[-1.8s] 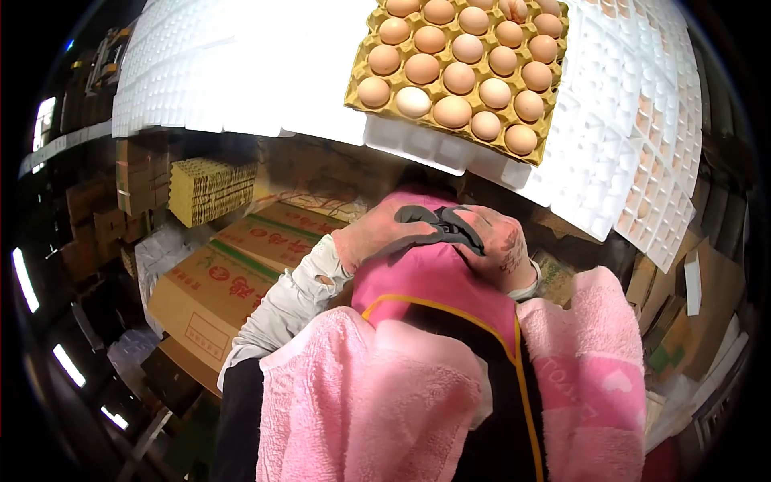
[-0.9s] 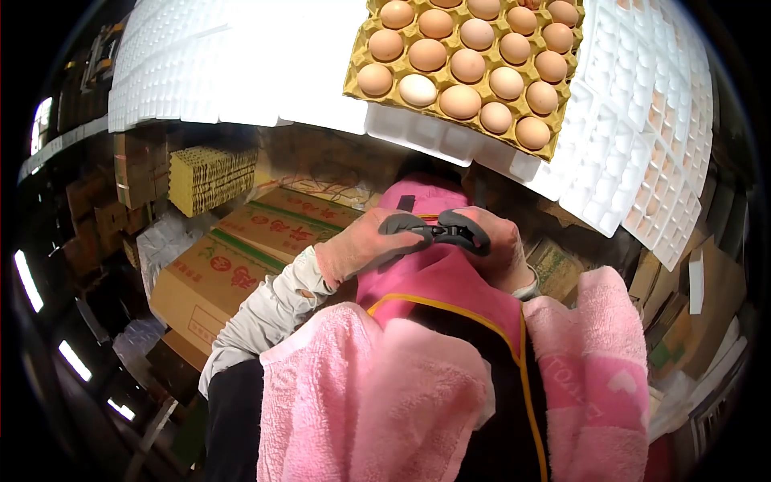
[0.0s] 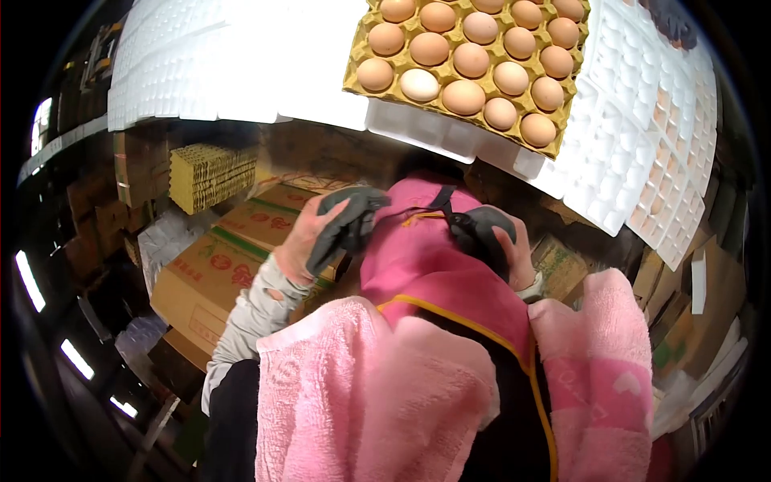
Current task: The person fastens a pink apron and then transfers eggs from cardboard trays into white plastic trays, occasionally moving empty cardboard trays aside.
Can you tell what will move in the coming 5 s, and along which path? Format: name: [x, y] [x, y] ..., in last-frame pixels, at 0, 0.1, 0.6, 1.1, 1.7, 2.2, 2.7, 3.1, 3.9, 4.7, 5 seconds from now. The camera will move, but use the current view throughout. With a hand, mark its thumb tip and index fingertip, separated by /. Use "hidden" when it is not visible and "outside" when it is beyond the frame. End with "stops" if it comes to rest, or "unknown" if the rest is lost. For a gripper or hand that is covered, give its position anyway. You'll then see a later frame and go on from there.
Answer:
left hand: [355, 198]/[379, 198] [370, 194]/[400, 191] [383, 237]/[394, 220] [386, 234]/[390, 225] [376, 257]/[381, 224] [380, 258]/[384, 227] [365, 256]/[369, 236] [379, 257]/[381, 234] [378, 266]/[376, 250] [364, 276]/[366, 243] [374, 281]/[376, 261]
right hand: [475, 243]/[471, 214] [447, 233]/[452, 196] [428, 212]/[425, 199] [405, 238]/[393, 220] [402, 237]/[397, 215] [400, 245]/[413, 233] [394, 251]/[391, 228] [401, 243]/[411, 234] [394, 258]/[388, 228] [397, 245]/[397, 225] [394, 242]/[391, 222]

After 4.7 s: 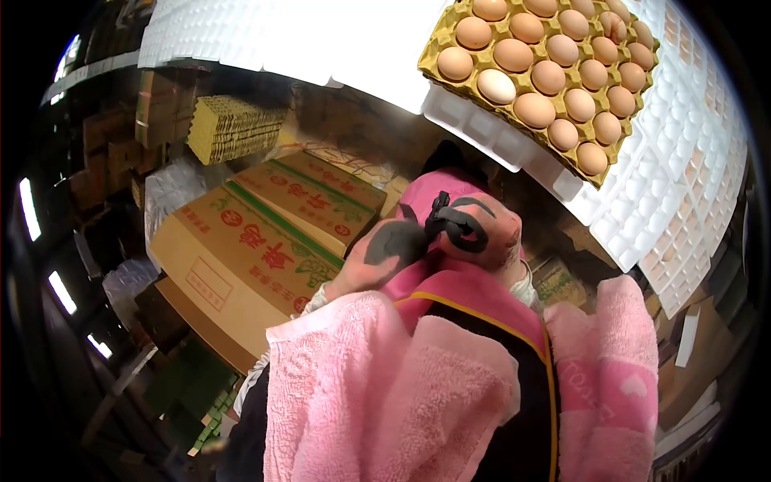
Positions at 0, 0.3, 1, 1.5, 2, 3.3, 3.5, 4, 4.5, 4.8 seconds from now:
left hand: [401, 262]/[408, 228] [403, 268]/[409, 248] [385, 259]/[385, 246] [405, 257]/[406, 241] [418, 263]/[421, 246] [388, 231]/[393, 203] [342, 220]/[366, 202] [377, 221]/[403, 211] [344, 215]/[371, 206] [358, 223]/[383, 215]
right hand: [442, 237]/[449, 218] [440, 233]/[443, 213] [398, 276]/[399, 255] [415, 251]/[410, 225] [423, 247]/[418, 220] [397, 263]/[397, 245] [397, 262]/[399, 243] [388, 268]/[390, 246] [404, 263]/[420, 252] [418, 272]/[429, 244]

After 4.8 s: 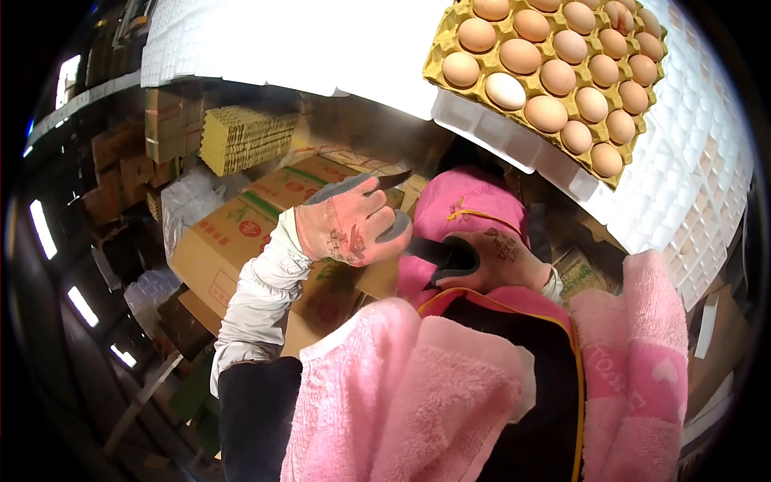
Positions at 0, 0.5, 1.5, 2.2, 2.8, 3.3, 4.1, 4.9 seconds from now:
left hand: [373, 240]/[398, 232] [368, 235]/[391, 226] [361, 209]/[357, 194] [365, 214]/[366, 192] [459, 244]/[465, 224] [470, 247]/[470, 224] [478, 261]/[483, 241] [459, 245]/[460, 236]
right hand: [435, 285]/[445, 255] [435, 281]/[440, 246] [410, 260]/[408, 235] [437, 232]/[439, 210] [476, 216]/[479, 215] [540, 172]/[522, 170] [510, 278]/[508, 250] [521, 270]/[523, 244]

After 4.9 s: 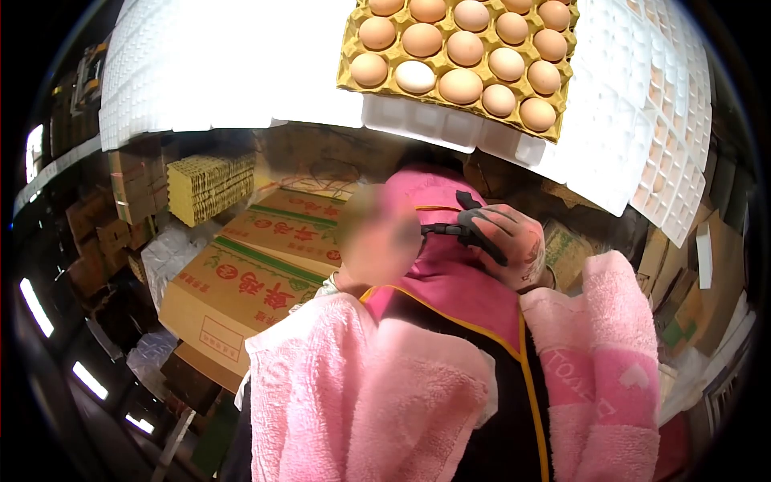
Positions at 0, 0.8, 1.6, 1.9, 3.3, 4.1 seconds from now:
handful of brown eggs: hidden hidden outside outside hidden [703, 80]
handful of brown eggs: hidden hidden outside outside outside [674, 45]
left hand: [411, 239]/[410, 230] [417, 240]/[416, 223] [395, 257]/[397, 235] [359, 162]/[359, 123] outside [671, 52]/[675, 53]
right hand: [476, 247]/[468, 220] [478, 250]/[471, 229] [524, 266]/[520, 239] [623, 128]/[625, 108] unknown

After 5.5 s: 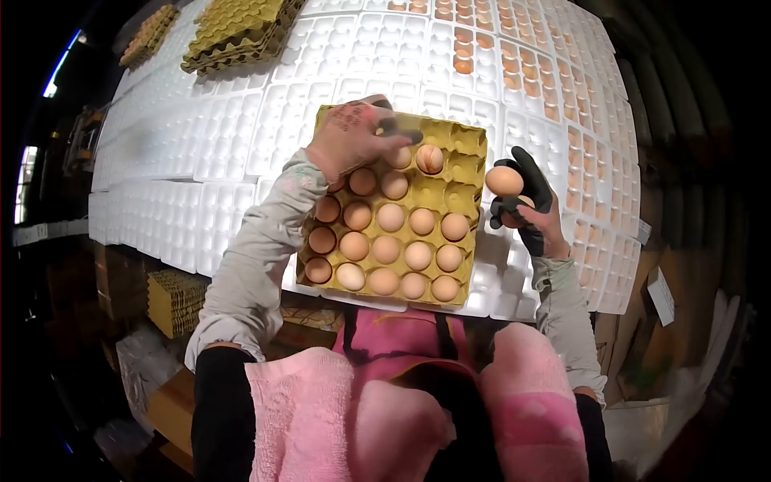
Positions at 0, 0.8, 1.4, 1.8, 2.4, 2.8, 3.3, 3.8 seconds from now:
handful of brown eggs: [508, 193] [609, 197] hidden hidden hidden hidden hidden hidden
handful of brown eggs: [392, 147] [459, 165] [514, 112] [532, 132] stops
handful of brown eggs: [422, 221] hidden hidden hidden [376, 147] [366, 184] [408, 206] [547, 180]
handful of brown eggs: [342, 193] [342, 193] [342, 193] [342, 193] [326, 184] [328, 212] [341, 194] [517, 173]
left hand: [406, 142]/[390, 132] [452, 194]/[468, 151] [515, 120]/[520, 109] [547, 107]/[551, 92] [333, 186]/[307, 163] [324, 219]/[315, 183] [336, 223]/[356, 196] [524, 188]/[527, 171]
right hand: [506, 208]/[502, 161] [604, 192]/[614, 180] [553, 112]/[561, 95] [582, 133]/[589, 121] [361, 154]/[361, 126] [360, 186]/[351, 154] [397, 226]/[408, 209] [547, 182]/[547, 169]

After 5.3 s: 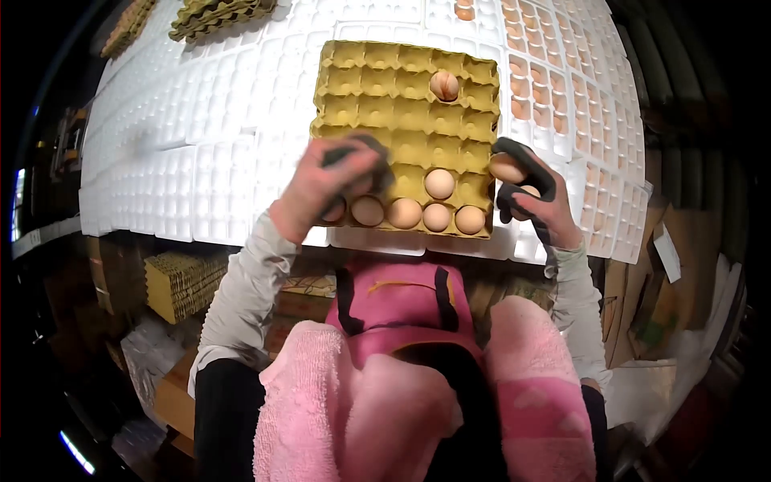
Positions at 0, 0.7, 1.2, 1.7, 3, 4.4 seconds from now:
small cream-white egg: [367, 211] [367, 211] [367, 211] [367, 211] [581, 232] [438, 109]
handful of brown eggs: [516, 183] [589, 219] [563, 144] [540, 140] stops
handful of brown eggs: [449, 208] [461, 201] [516, 123] [550, 172] [552, 178] [552, 178]
handful of brown eggs: [341, 194] [341, 194] [341, 194] [341, 194] [525, 227] [528, 143]
left hand: [370, 164]/[379, 157] [477, 242]/[489, 209] [539, 131]/[542, 123] [575, 179]/[583, 163] [528, 247]/[523, 198] [400, 173]/[414, 133]
right hand: [513, 195]/[499, 154] [611, 220]/[596, 198] [575, 154]/[588, 130] [591, 174]/[596, 161] [575, 245]/[605, 224] [430, 126]/[449, 79]

